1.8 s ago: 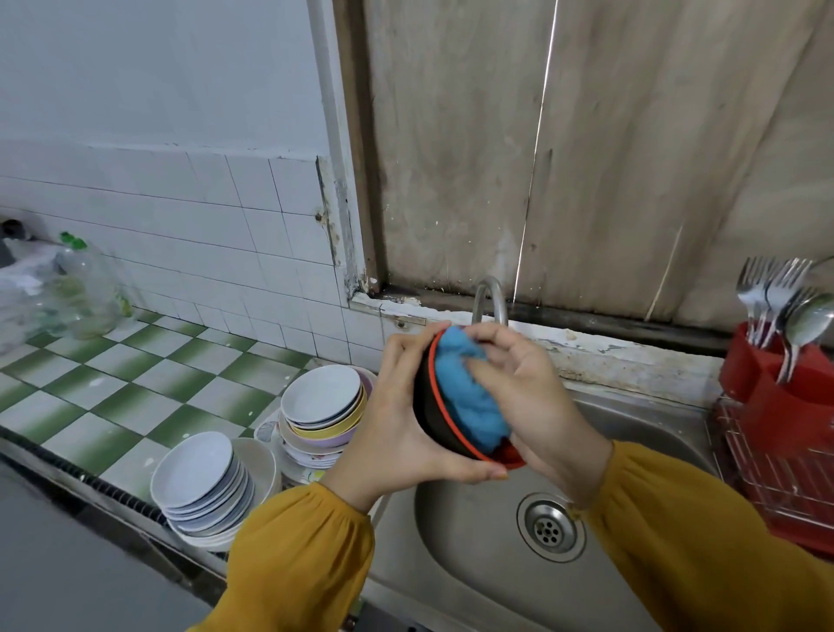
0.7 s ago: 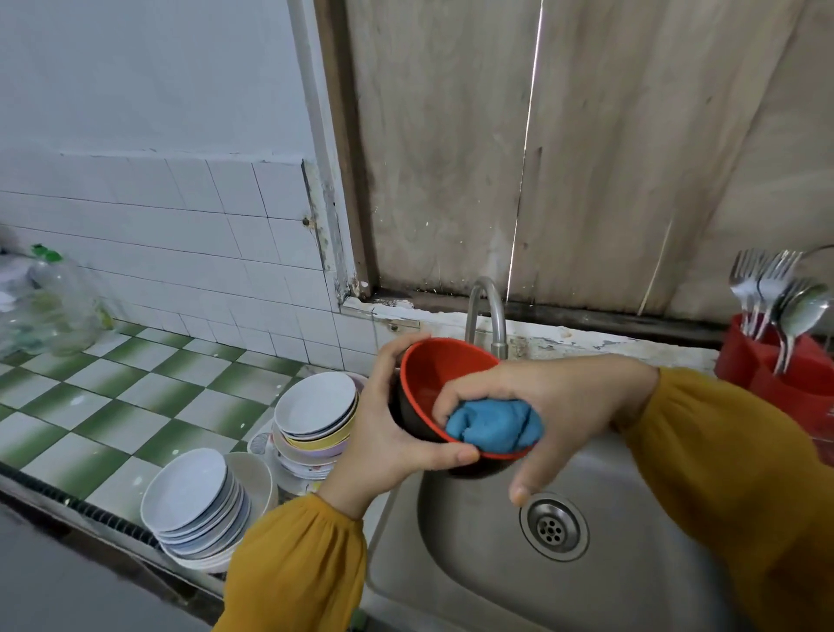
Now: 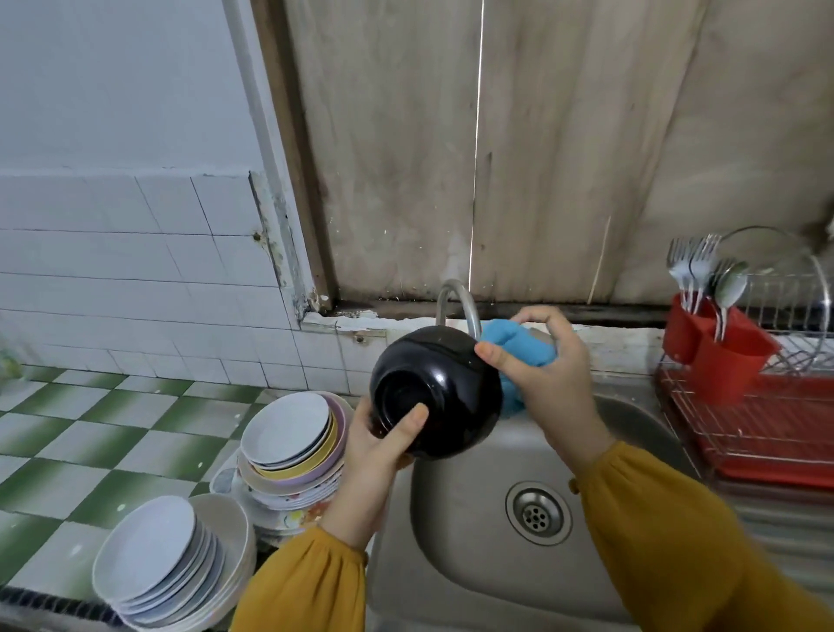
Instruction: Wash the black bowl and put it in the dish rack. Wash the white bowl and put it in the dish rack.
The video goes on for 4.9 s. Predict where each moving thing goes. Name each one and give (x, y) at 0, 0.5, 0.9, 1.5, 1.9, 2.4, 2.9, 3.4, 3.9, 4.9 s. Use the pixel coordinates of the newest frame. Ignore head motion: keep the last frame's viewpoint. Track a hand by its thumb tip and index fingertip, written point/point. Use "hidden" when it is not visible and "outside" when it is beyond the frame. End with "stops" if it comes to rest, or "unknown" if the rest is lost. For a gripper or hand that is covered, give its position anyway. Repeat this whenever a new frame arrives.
black bowl with red interior: (435, 392) (570, 432) outside outside outside outside outside outside hidden hidden
blue cloth: (516, 354) (640, 474) outside outside outside outside outside outside (553, 476) (333, 437)
left hand: (431, 420)/(410, 383) (555, 436)/(536, 387) (809, 546)/(768, 410) outside outside outside outside outside (496, 477)/(490, 459) (297, 445)/(301, 442)
right hand: (476, 344)/(507, 324) (586, 491)/(583, 370) outside outside outside outside outside outside (543, 489)/(522, 446) (333, 431)/(314, 430)

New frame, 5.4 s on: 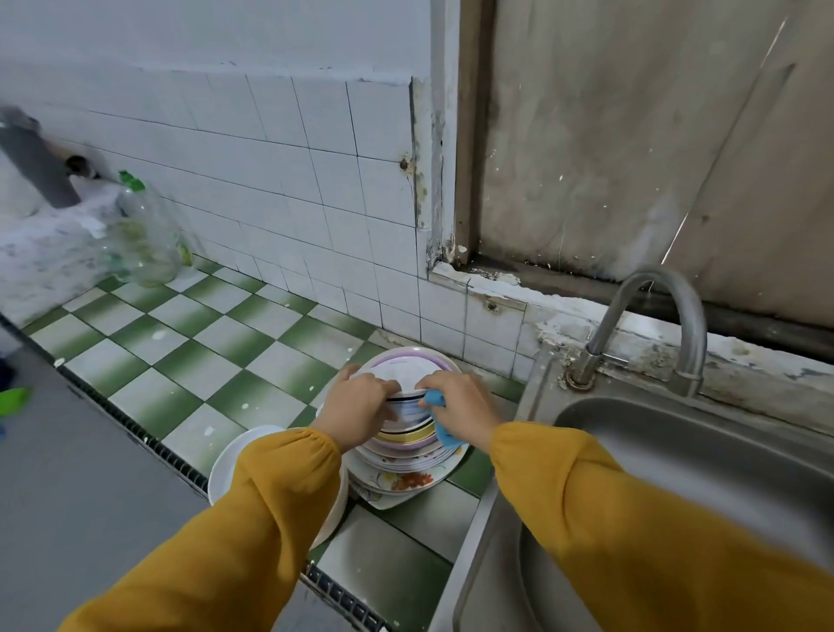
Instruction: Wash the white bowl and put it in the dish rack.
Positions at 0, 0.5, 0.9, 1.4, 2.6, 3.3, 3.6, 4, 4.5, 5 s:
blue cloth: (440, 412) (437, 417) (445, 411) (533, 455) (803, 525) (816, 403) (811, 376) outside outside (780, 518)
white bowl with blue stripes: (403, 388) (390, 384) (411, 350) (449, 378) (709, 496) outside outside outside outside (755, 436)
left hand: (394, 400)/(398, 388) (389, 384)/(363, 334) (350, 368)/(378, 379) (378, 352)/(396, 349) (547, 385)/(599, 408) (705, 382)/(746, 424) (750, 411)/(736, 445) (671, 349)/(696, 304) outside (586, 347)/(601, 327)
right hand: (424, 396)/(417, 381) (418, 386)/(420, 374) (442, 370)/(434, 373) (526, 405)/(521, 414) (790, 501)/(752, 454) (800, 392)/(761, 335) (790, 353)/(776, 333) outside outside (742, 508)/(739, 440)

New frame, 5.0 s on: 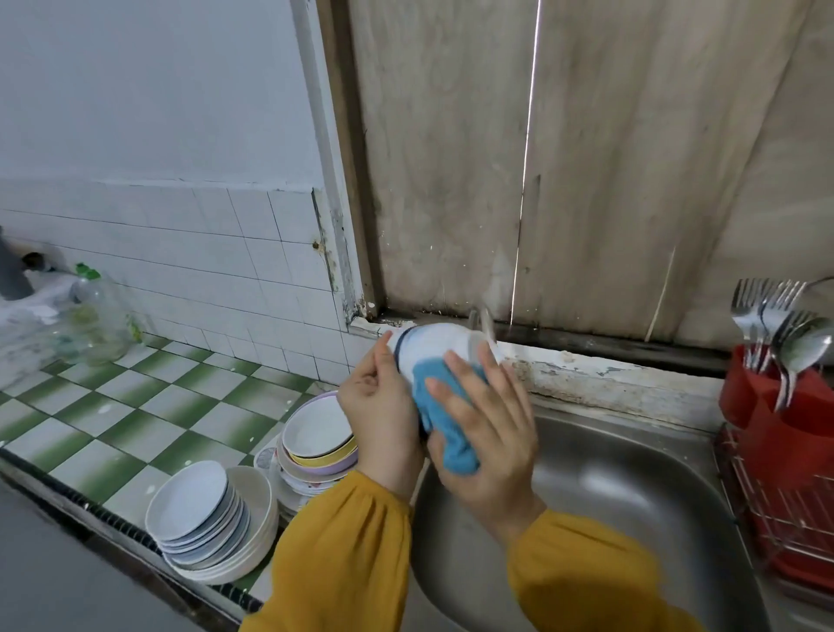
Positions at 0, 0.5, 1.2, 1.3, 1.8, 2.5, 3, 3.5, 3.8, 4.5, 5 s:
blue cloth: (447, 412) (538, 374) (471, 380) (453, 373) (452, 415) (457, 344) (467, 409) (462, 418) (450, 383) (450, 355) (458, 362)
white bowl with blue stripes: (443, 375) (458, 376) (487, 408) (496, 403) (468, 383) (493, 393) (460, 391) (471, 392) (481, 388) (467, 411) (477, 397)
left hand: (381, 346)/(395, 335) (400, 338)/(410, 331) (429, 346)/(464, 349) (431, 347)/(464, 350) (430, 322)/(449, 310) (428, 323)/(453, 313) (413, 323)/(446, 314) (432, 333)/(449, 317) (422, 336)/(445, 319) (425, 329)/(453, 320) (423, 341)/(444, 323)
right hand: (432, 410)/(424, 375) (534, 343)/(526, 343) (454, 348)/(468, 327) (432, 380)/(440, 350) (469, 428)/(427, 412) (449, 335)/(459, 305) (491, 412)/(451, 414) (427, 401)/(418, 368) (428, 364)/(440, 338) (464, 348)/(439, 358) (451, 336)/(472, 321)

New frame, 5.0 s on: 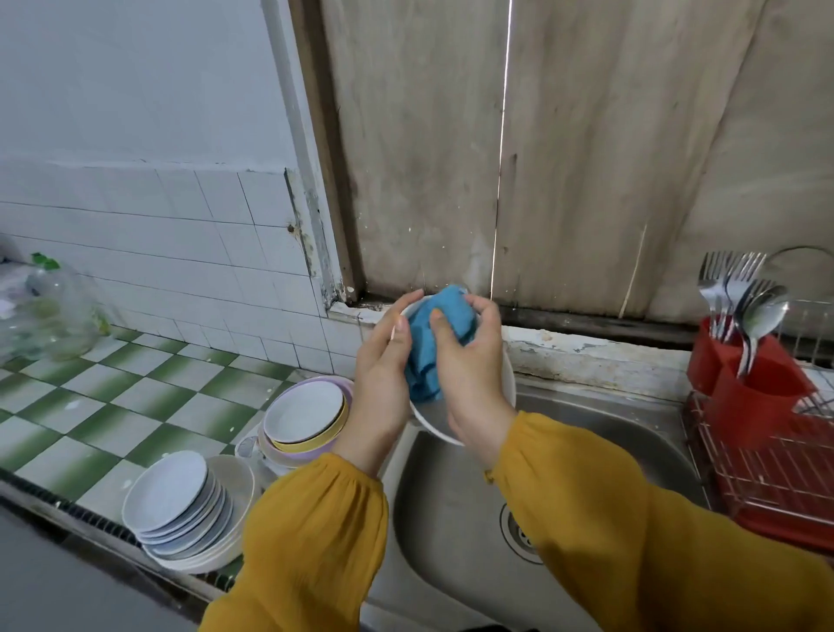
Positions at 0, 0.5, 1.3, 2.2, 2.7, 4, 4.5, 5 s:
blue cloth: (437, 339) (409, 409) (512, 280) (439, 336) (502, 393) (425, 407) (527, 430) (798, 541)
white bowl with blue stripes: (456, 373) (422, 377) (431, 371) (427, 387) (430, 371) (369, 396) (439, 430) (660, 484)
left hand: (401, 318)/(422, 301) (366, 315)/(400, 301) (406, 344)/(409, 342) (405, 345)/(399, 332) (369, 345)/(401, 345) (312, 359)/(319, 356) (386, 384)/(408, 388) (620, 408)/(639, 405)
right hand: (429, 313)/(450, 297) (384, 424)/(366, 393) (480, 297)/(507, 251) (421, 343)/(430, 306) (484, 382)/(528, 349) (403, 416)/(421, 398) (520, 447)/(514, 382) (701, 589)/(750, 440)

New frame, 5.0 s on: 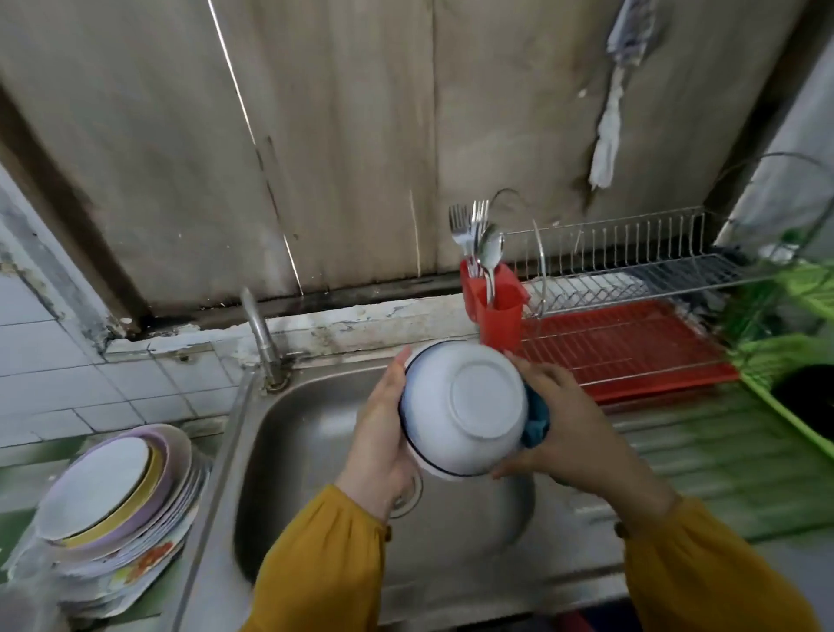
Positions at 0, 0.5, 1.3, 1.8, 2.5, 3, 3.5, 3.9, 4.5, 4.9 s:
blue cloth: (536, 414) (831, 427) outside outside outside (830, 438) (539, 432) (291, 468) (152, 451) (153, 448)
white bowl with blue stripes: (464, 408) (712, 388) (827, 401) outside outside outside outside hidden hidden hidden
white bowl with blue stripes: (92, 487) (92, 487) (92, 487) (92, 487) (92, 487) (92, 487) (92, 487) (92, 487) (92, 487) (114, 481)
left hand: (408, 358)/(425, 350) (772, 457)/(709, 323) outside unknown
right hand: (488, 480)/(497, 351) (748, 447)/(801, 362) outside outside outside (804, 438)/(832, 406) (521, 443)/(514, 404) (287, 493)/(258, 460) (151, 479)/(114, 476) (152, 474)/(140, 476)

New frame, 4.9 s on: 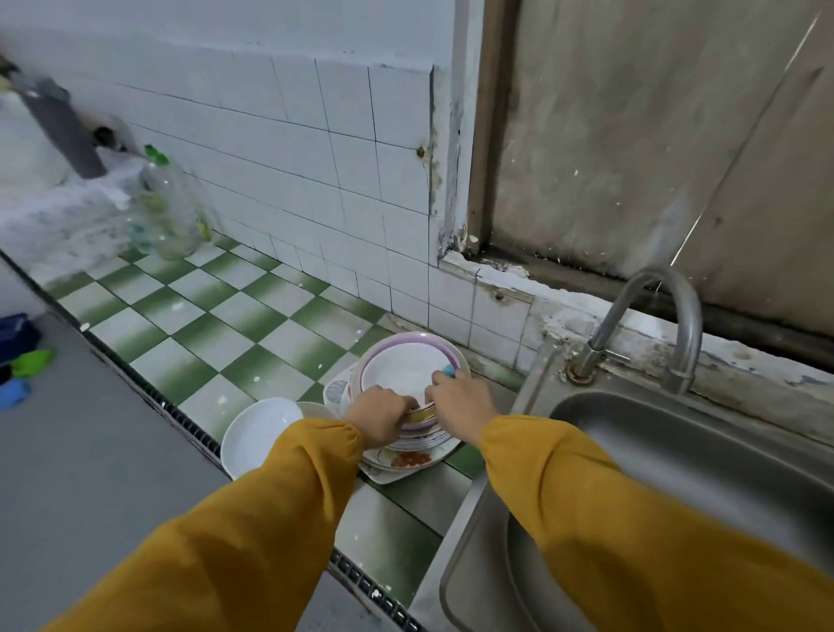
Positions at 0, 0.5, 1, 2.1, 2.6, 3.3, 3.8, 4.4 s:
blue cloth: (448, 373) (449, 391) (452, 383) (500, 356) (605, 375) (817, 477) (729, 379) (780, 405)
white bowl with blue stripes: (404, 375) (407, 380) (413, 377) (466, 370) (551, 413) (574, 367) (601, 400) (576, 376)
left hand: (407, 413)/(419, 398) (400, 388)/(428, 371) (401, 363)/(420, 348) (443, 344)/(447, 311) (535, 392)/(539, 351) (524, 373)/(527, 334) (587, 358)/(615, 319) (533, 342)/(551, 307)
right hand: (442, 396)/(428, 389) (432, 390)/(432, 386) (437, 361)/(438, 355) (488, 350)/(487, 303) (592, 353)/(591, 319) (829, 449)/outside (694, 391)/(726, 312) (791, 400)/(749, 382)

